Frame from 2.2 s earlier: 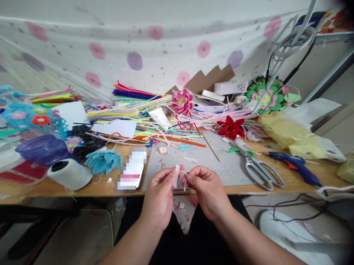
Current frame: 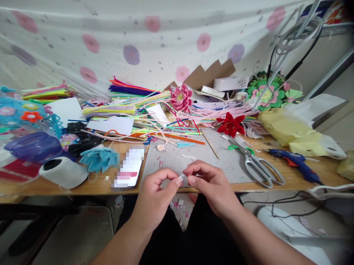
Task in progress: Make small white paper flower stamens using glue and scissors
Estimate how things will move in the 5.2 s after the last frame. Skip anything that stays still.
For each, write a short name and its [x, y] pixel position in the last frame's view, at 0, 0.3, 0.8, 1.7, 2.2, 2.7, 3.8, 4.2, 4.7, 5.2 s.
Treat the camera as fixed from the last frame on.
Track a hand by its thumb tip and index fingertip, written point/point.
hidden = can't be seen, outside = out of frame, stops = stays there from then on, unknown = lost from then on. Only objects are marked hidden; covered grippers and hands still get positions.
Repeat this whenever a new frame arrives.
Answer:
small white paper strip: [181, 179] [185, 186] [186, 190] [179, 180] [185, 183] [186, 186] [188, 185] [186, 184] [182, 196] [185, 191]
left hand: [179, 178]/[180, 187] [184, 183]/[181, 193] [187, 188]/[183, 197] [179, 179]/[179, 187] [184, 182]/[185, 191] [183, 183]/[183, 192] [186, 182]/[187, 193] [186, 180]/[187, 191] [184, 179]/[185, 189] [186, 178]/[187, 188]
right hand: [187, 178]/[186, 175] [183, 182]/[188, 180] [185, 184]/[188, 178] [209, 166]/[210, 165] [191, 179]/[188, 181] [187, 188]/[188, 186] [193, 184]/[188, 189] [194, 185]/[187, 184] [194, 189]/[183, 183] [194, 181]/[191, 182]

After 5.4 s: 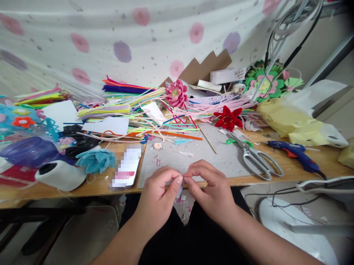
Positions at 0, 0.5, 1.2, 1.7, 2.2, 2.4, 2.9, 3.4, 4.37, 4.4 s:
small white paper strip: [180, 188] [180, 190] [179, 186] [184, 178] [182, 180] [182, 181] [182, 180] [175, 173] [169, 164] [169, 164]
left hand: [181, 176]/[183, 187] [179, 179]/[182, 186] [181, 174]/[182, 180] [182, 176]/[183, 183] [180, 175]/[183, 181] [179, 175]/[183, 182] [176, 175]/[183, 173] [170, 174]/[174, 177] [166, 165]/[168, 172] [166, 164]/[168, 170]
right hand: [187, 178]/[186, 180] [186, 180]/[184, 182] [187, 174]/[187, 179] [188, 175]/[189, 165] [186, 175]/[186, 170] [185, 176]/[181, 176] [201, 159]/[199, 165] [188, 195]/[194, 204] [188, 188]/[187, 192] [188, 188]/[187, 192]

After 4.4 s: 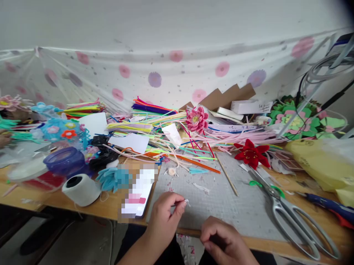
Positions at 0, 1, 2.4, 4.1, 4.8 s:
small white paper strip: [186, 201] [201, 189] [197, 198] [191, 198] [195, 203]
large silver scissors: [280, 201] [280, 201] [247, 252] outside outside
left hand: [183, 201]/[184, 209] [195, 190]/[200, 193] [197, 198]/[196, 207] [191, 199]/[192, 206] [194, 204]/[193, 212]
right hand: [206, 241]/[205, 247] [203, 190]/[201, 192] outside/[229, 231] outside outside/[210, 260]

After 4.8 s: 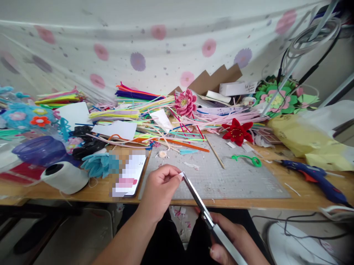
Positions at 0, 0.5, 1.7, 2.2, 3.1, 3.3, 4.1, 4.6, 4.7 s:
small white paper strip: [182, 174] [181, 174] [162, 147] [158, 143] [165, 125] [169, 123] [163, 117] [154, 99] hidden
large silver scissors: [212, 225] [213, 224] hidden [252, 192] [270, 173] stops
left hand: [181, 176]/[180, 182] [181, 176]/[179, 183] [164, 149]/[160, 154] [159, 144]/[155, 150] [164, 125]/[163, 129] [166, 123]/[165, 128] [163, 119]/[160, 125] [155, 103]/[155, 110] [133, 113]/[130, 121]

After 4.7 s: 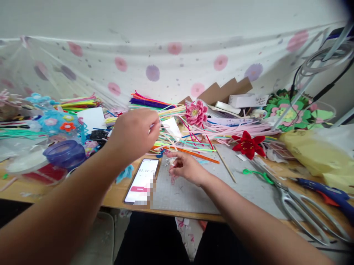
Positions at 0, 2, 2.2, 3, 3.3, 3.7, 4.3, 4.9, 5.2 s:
thin pale wire stem: hidden hidden hidden [179, 144] [187, 141] [229, 126] [240, 161] [254, 208] [251, 222]
right hand: [171, 172]/[166, 157] [168, 143]/[166, 144] [168, 147]/[165, 147] [180, 146]/[183, 146] [187, 142]/[190, 143] [229, 126]/[233, 128] [217, 185]/[206, 180] [255, 206]/[251, 204] [227, 229]/[219, 224]

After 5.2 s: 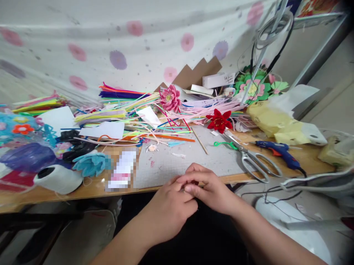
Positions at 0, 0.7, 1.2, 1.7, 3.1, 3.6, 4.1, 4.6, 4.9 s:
small white paper strip: hidden hidden [187, 212] hidden [150, 181] [149, 180] [148, 175] [152, 181] [153, 182]
thin pale wire stem: [201, 177] [190, 210] hidden hidden hidden hidden hidden hidden hidden
left hand: [194, 206]/[196, 214] [186, 207]/[189, 217] [185, 209]/[186, 216] [191, 205]/[191, 210] [149, 182]/[151, 185] [147, 182]/[150, 183] [147, 179]/[150, 179] [150, 183]/[153, 184] [151, 185]/[153, 185]
right hand: [185, 186]/[178, 185] [183, 193]/[178, 194] [192, 214]/[179, 190] [194, 227]/[189, 219] outside [195, 226]/[188, 224] [206, 220]/[197, 212] [201, 212]/[192, 203] [202, 186]/[198, 182]

